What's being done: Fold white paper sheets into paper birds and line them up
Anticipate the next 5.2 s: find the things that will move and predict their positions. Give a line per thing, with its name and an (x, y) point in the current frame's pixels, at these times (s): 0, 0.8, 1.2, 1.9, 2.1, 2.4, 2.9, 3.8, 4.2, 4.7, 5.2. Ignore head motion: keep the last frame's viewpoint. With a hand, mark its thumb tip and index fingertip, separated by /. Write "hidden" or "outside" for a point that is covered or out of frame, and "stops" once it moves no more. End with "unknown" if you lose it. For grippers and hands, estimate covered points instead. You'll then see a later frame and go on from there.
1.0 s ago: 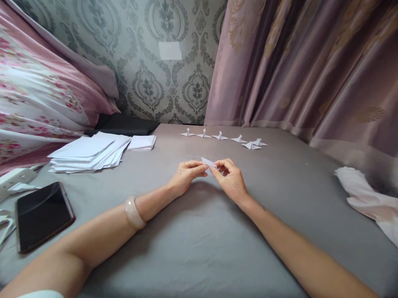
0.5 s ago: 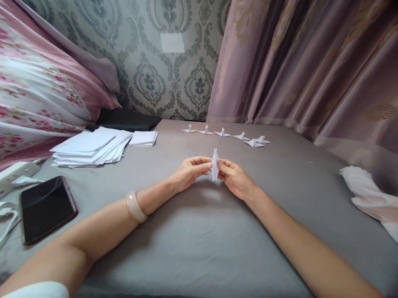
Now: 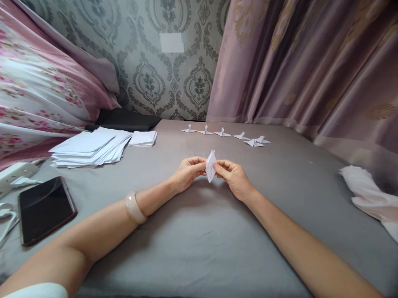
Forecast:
folded white paper piece: (211, 166) (210, 167) (210, 171) (213, 176) (211, 174) stops
left hand: (211, 165)/(210, 165) (211, 166)/(208, 158) (215, 168)/(214, 169) (219, 172)/(214, 178) (216, 170)/(210, 175) (211, 166)/(209, 171) (206, 170)/(210, 172) (205, 169)/(203, 175) (205, 170)/(200, 176) (205, 172)/(204, 174) (205, 173)/(205, 175)
right hand: (214, 164)/(211, 166) (210, 168)/(209, 166) (212, 168)/(213, 165) (214, 163)/(215, 169) (215, 162)/(212, 168) (212, 168)/(211, 168) (214, 172)/(210, 172) (213, 170)/(213, 174) (212, 170)/(214, 175) (213, 173)/(213, 174) (213, 174)/(212, 176)

